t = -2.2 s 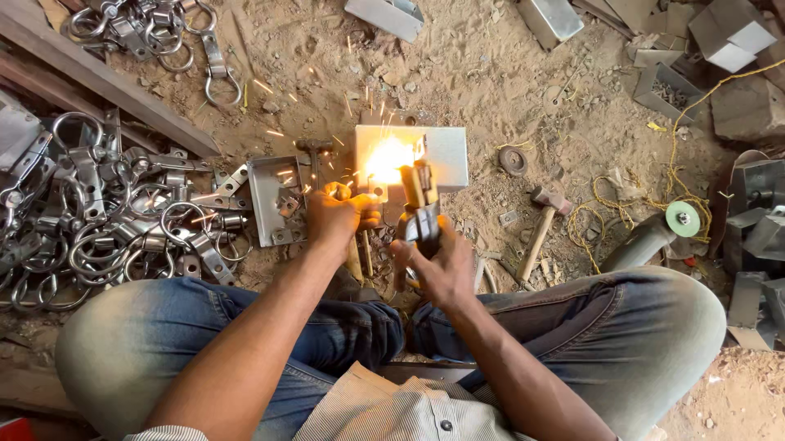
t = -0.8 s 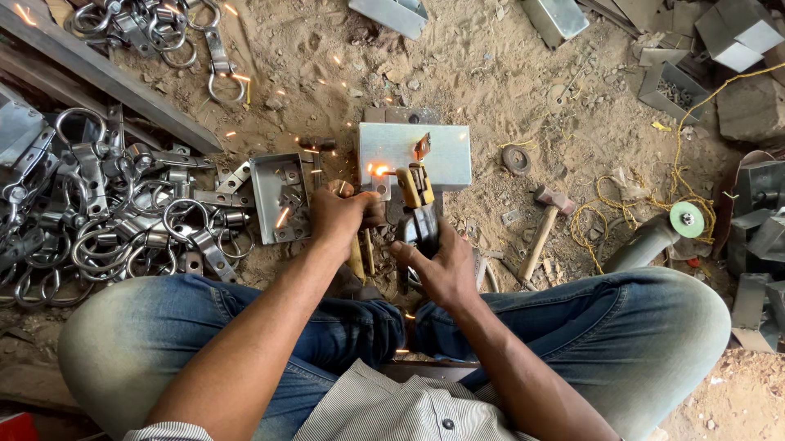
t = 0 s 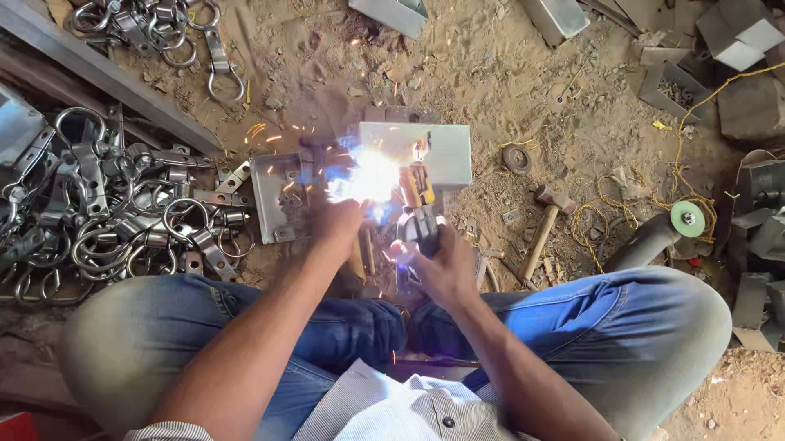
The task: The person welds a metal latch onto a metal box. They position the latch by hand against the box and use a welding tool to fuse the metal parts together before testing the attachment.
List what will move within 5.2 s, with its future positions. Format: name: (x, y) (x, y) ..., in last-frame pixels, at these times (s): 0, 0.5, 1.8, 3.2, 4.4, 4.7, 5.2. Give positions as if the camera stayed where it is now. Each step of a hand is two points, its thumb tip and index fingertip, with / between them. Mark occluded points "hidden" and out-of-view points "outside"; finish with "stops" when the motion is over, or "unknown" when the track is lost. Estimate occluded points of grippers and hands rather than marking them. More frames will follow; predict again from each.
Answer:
yellow and black welding electrode holder: (421, 214) (428, 212) (426, 213) (439, 209) (432, 212) (428, 212) (408, 217)
left hand: (367, 200)/(353, 183) (375, 194)/(354, 194) (410, 253)/(378, 247) (414, 248)/(380, 249) (417, 245)/(391, 248) (421, 250)/(403, 250) (416, 262)/(384, 269)
right hand: (409, 241)/(422, 240) (400, 241)/(421, 231) (401, 240)/(423, 237) (411, 236)/(429, 225) (410, 244)/(426, 242) (402, 239)/(424, 227) (388, 249)/(411, 236)

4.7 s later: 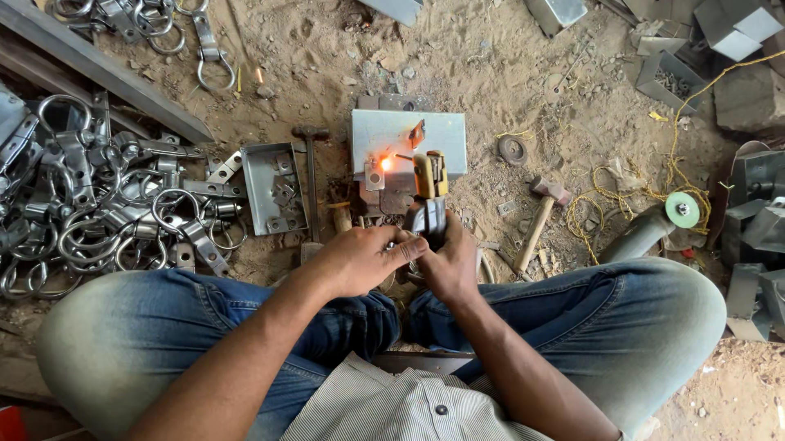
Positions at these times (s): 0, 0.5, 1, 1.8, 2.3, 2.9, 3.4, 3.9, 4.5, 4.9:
yellow and black welding electrode holder: (430, 205) (410, 210) (410, 207) (434, 200) (441, 195) (567, 131) (550, 156) (548, 166) (532, 169) (525, 167)
small metal latch tab with a hole: hidden hidden hidden hidden (319, 185) (414, 83) (433, 66) (430, 75) (436, 110) (432, 120)
left hand: (424, 245)/(405, 244) (419, 257)/(385, 263) (413, 254)/(395, 261) (421, 253)/(382, 253) (324, 191)/(331, 168) (406, 86)/(405, 85) (438, 60)/(443, 49) (435, 79)/(431, 76) (425, 112)/(431, 95) (429, 112)/(442, 105)
right hand: (404, 233)/(426, 220) (390, 243)/(413, 229) (392, 241)/(408, 230) (405, 231)/(423, 217) (413, 224)/(428, 216) (530, 166)/(541, 165) (521, 182)/(529, 182) (516, 191)/(528, 193) (507, 191)/(516, 192) (499, 192)/(508, 190)

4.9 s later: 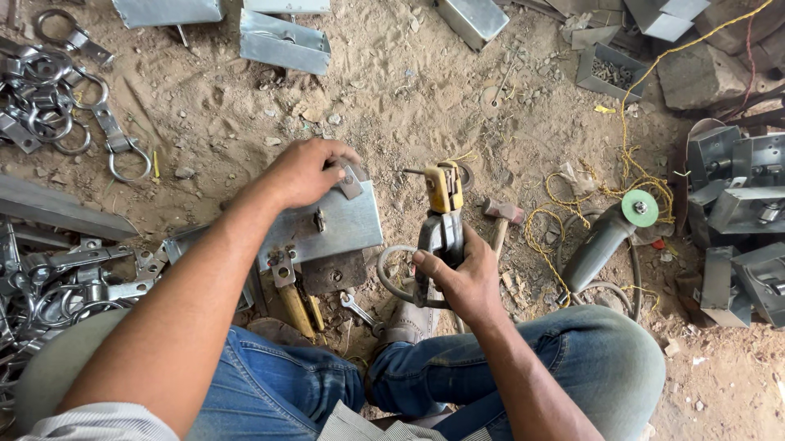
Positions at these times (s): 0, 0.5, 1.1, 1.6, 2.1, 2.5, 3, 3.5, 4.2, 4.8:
yellow and black welding electrode holder: (444, 220) (420, 227) (410, 230) stops
left hand: (344, 176)/(357, 165) (352, 178)/(364, 172) (347, 174)/(352, 159) (345, 176)/(352, 160) (345, 176)/(351, 159) (344, 178)/(351, 157) (344, 176)/(349, 151) (344, 175)/(346, 151) (342, 174)/(344, 153) (345, 177)/(346, 158)
right hand: (419, 255)/(436, 241) (396, 257)/(413, 249) (385, 260)/(407, 251) (380, 258)/(402, 251) (384, 255)/(408, 247) (382, 259)/(406, 253) (382, 261)/(405, 254) (385, 257)/(409, 249) (385, 261)/(408, 256) (380, 258)/(402, 249)

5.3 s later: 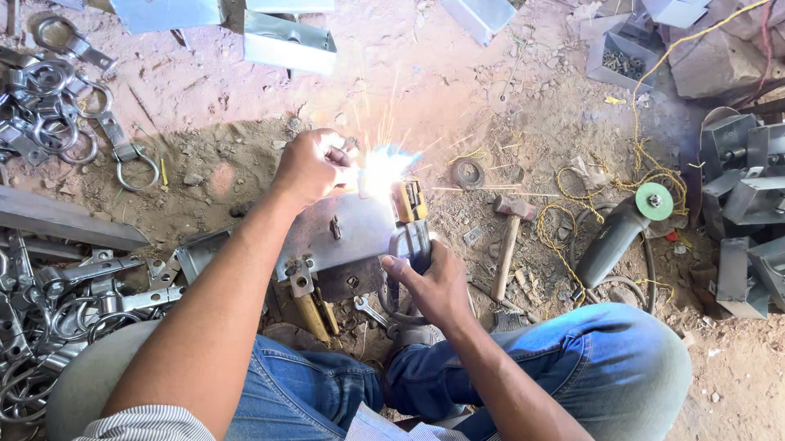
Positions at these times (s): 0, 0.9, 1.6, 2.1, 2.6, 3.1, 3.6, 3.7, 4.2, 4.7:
yellow and black welding electrode holder: (413, 229) (439, 220) (431, 225) (419, 229) (388, 242) (385, 240) (387, 241) (384, 240) (388, 241) (426, 224)
left hand: (341, 168)/(350, 152) (352, 176)/(351, 158) (355, 179)/(360, 158) (354, 174)/(358, 155) (309, 110)/(311, 104) (300, 108)/(302, 103) (297, 105)/(300, 96) (297, 107)/(298, 100) (291, 102)/(292, 95) (277, 93)/(281, 85)
right hand: (388, 262)/(411, 256) (409, 249)/(424, 243) (402, 256)/(422, 246) (394, 262)/(417, 253) (375, 279)/(407, 247) (374, 277)/(405, 246) (366, 274)/(382, 249) (368, 276)/(386, 245) (374, 277)/(398, 252) (407, 254)/(418, 250)

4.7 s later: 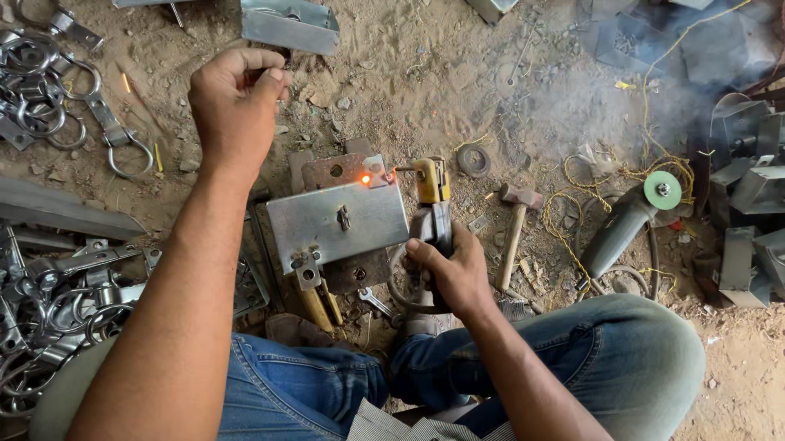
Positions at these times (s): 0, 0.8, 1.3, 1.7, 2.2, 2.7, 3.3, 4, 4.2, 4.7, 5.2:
yellow and black welding electrode holder: (432, 213) (423, 214) (420, 215) (447, 205) (424, 225) (422, 216) (419, 222) (416, 229) (415, 228) (411, 226) (408, 225)
right hand: (412, 245)/(422, 240) (398, 247)/(414, 244) (396, 249)/(415, 251) (420, 239)/(431, 230) (401, 261)/(417, 249) (397, 248)/(414, 243) (407, 247)/(419, 243) (393, 267)/(413, 260) (391, 265)/(410, 256) (388, 264)/(408, 260) (384, 264)/(407, 259)

